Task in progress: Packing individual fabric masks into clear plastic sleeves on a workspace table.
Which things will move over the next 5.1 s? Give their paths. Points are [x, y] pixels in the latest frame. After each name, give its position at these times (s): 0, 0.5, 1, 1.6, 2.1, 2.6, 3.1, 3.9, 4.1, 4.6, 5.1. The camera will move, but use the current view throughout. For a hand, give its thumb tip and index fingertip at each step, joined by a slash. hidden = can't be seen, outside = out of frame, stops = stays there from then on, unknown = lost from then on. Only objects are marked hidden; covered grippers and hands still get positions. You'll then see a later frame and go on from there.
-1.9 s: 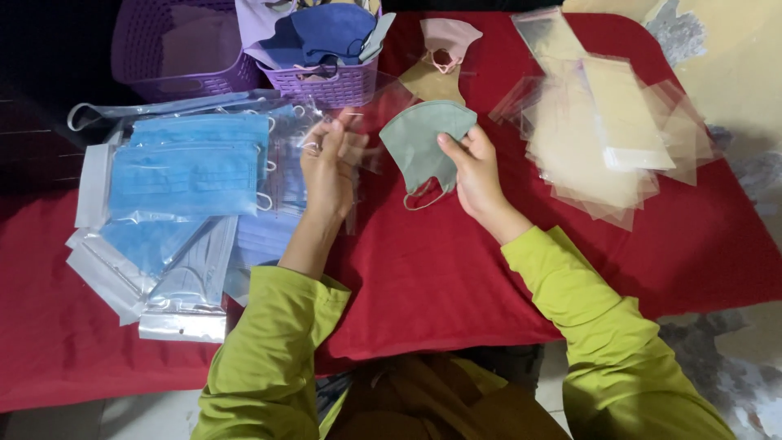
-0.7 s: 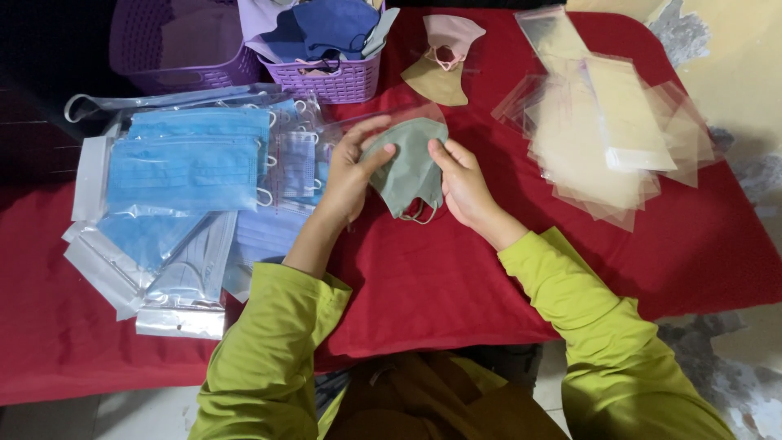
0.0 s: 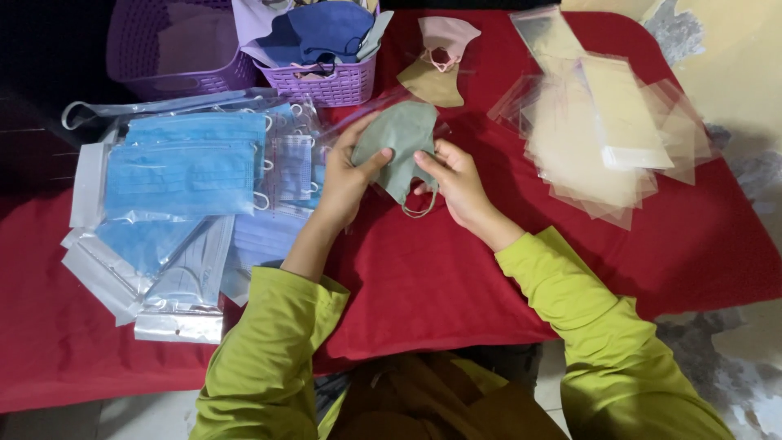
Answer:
green fabric mask: [396, 144] [397, 148] [392, 142] [394, 132] [394, 135] [394, 131] [397, 129] [392, 135] [391, 135] [361, 119] [416, 106]
clear plastic sleeve: [376, 125] [382, 114] [387, 115] [394, 115] [396, 115] [399, 117] [400, 124] [399, 135] [395, 135] [370, 118] [419, 106]
left hand: [391, 149]/[376, 110] [396, 152]/[335, 83] [392, 153]/[338, 86] [415, 169]/[386, 109] [406, 163]/[374, 96] [405, 151]/[405, 138] [419, 168]/[422, 173] [431, 174]/[417, 152] [412, 149]/[397, 139] [371, 128]/[380, 138] [405, 151]/[386, 134]
right hand: [414, 153]/[413, 150] [415, 153]/[416, 140] [420, 151]/[417, 135] [423, 150]/[420, 134] [423, 147]/[420, 129] [424, 147]/[421, 133] [430, 141]/[428, 127] [426, 145]/[424, 131] [424, 147]/[422, 139] [443, 130]/[439, 123] [460, 117]/[489, 95]

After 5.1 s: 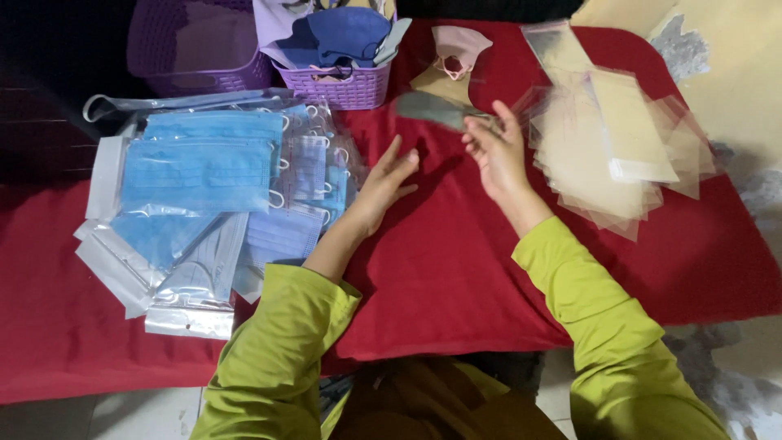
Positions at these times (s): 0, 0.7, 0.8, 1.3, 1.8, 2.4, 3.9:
green fabric mask: [433, 111] [448, 96] stops
clear plastic sleeve: [435, 111] [459, 95] stops
lavender fabric mask: [274, 22] [274, 22] [274, 22] [276, 8] [418, 88] [427, 185] [424, 186]
left hand: [418, 155]/[398, 138] [354, 69]/[310, 37] [336, 60]/[295, 37] [312, 51]/[273, 28] [423, 132]/[429, 127] [445, 180]/[450, 173] [438, 177]/[446, 180]
right hand: [471, 125]/[499, 104] [470, 127]/[483, 106] [468, 129]/[479, 104] [537, 125]/[540, 116] [504, 140]/[518, 128] [517, 109]/[512, 110] [467, 147]/[484, 125]

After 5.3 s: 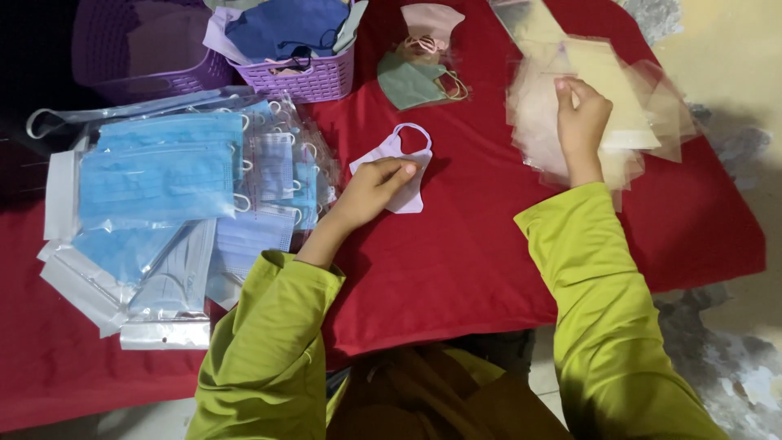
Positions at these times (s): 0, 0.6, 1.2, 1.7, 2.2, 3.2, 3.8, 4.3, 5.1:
lavender fabric mask: [396, 175] [393, 181] [393, 181] [393, 181] [393, 181] [397, 185] [404, 202] [409, 188] [407, 147]
clear plastic sleeve: [552, 83] [401, 149] [385, 118] [398, 133] [355, 120] [356, 109] [348, 121] [357, 128] [349, 124]
left hand: [413, 168]/[421, 168] [372, 139]/[352, 114] [368, 135]/[342, 109] [384, 138]/[403, 124] [370, 136]/[335, 102] [347, 122]/[326, 111] [340, 118]/[336, 117] [351, 122]/[349, 119] [374, 133]/[369, 121]
right hand: [561, 82]/[558, 78] [395, 176]/[390, 182] [412, 143]/[413, 135] [411, 147]/[403, 146] [402, 156]/[408, 152] [393, 191]/[406, 144] [392, 188]/[399, 162] [407, 167]/[406, 163] [430, 123]/[429, 126]

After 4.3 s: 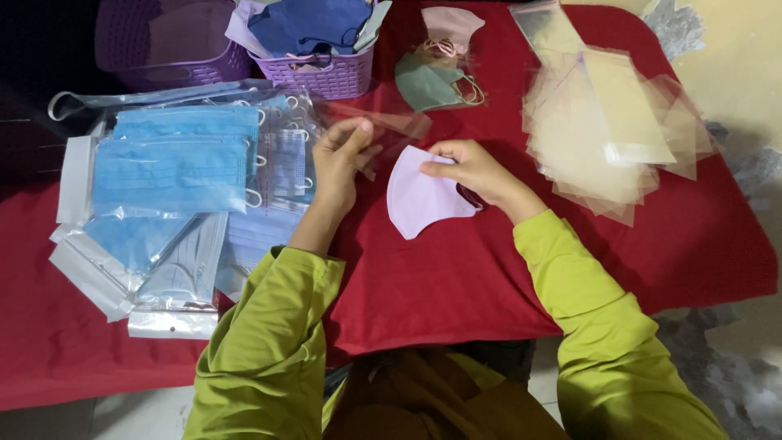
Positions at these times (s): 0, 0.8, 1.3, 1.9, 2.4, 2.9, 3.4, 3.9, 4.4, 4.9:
lavender fabric mask: [423, 192] [422, 151] [409, 148] [405, 124] [402, 129] [398, 133] [416, 127] [411, 128] [391, 122] [439, 67]
clear plastic sleeve: [373, 130] [364, 125] [375, 112] [386, 112] [390, 108] [392, 122] [417, 119] [413, 131] [396, 128] [445, 75]
left hand: [367, 123]/[365, 120] [390, 135]/[384, 123] [392, 137]/[390, 116] [417, 159]/[410, 156] [423, 156]/[417, 152] [400, 144]/[401, 151] [439, 179]/[440, 165] [432, 172]/[435, 173] [401, 140]/[408, 155] [412, 153]/[380, 132]
right hand: [421, 171]/[420, 167] [445, 128]/[444, 130] [424, 144]/[424, 136] [426, 149]/[424, 145] [428, 147]/[425, 142] [431, 142]/[423, 145] [438, 130]/[427, 130] [439, 131]/[426, 131] [433, 137]/[425, 129] [468, 107]/[496, 85]

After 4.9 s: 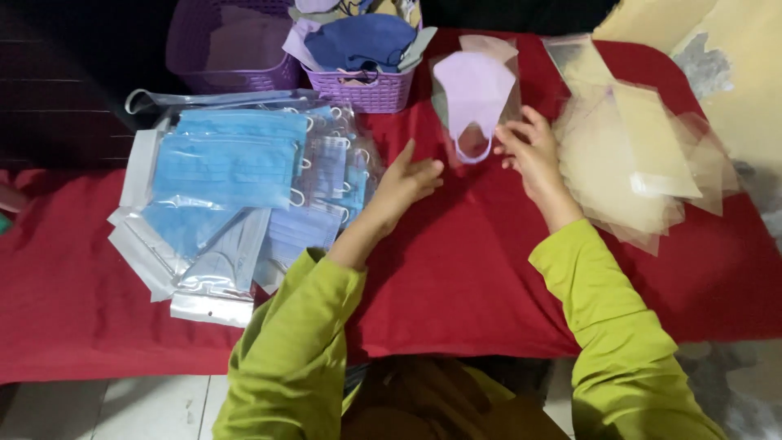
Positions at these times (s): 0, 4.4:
left hand: [442, 165]/[411, 144] outside
right hand: [497, 126]/[525, 108] [428, 212]/[423, 188]

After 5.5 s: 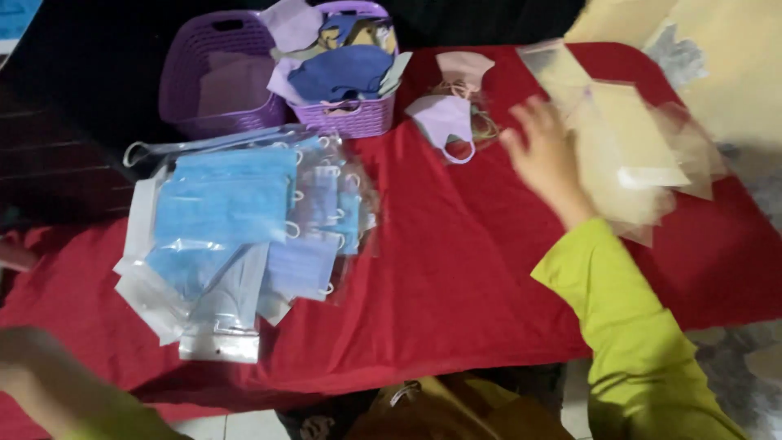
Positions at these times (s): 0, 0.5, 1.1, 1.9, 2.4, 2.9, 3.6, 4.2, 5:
navy blue fabric mask: [349, 70] [349, 70] [351, 69] [428, 63] [427, 178] [428, 181] [428, 183] [426, 178] [447, 208]
clear plastic sleeve: hidden hidden hidden hidden hidden hidden [570, 145] [587, 140] [484, 144]
right hand: [505, 134]/[515, 112] [580, 138]/[600, 136] [389, 59]/[365, 45] [430, 90]/[443, 72] [521, 131]/[532, 120] [551, 141]/[551, 139] [569, 127]/[578, 139] [598, 135]/[608, 132] [495, 132]/[491, 125]

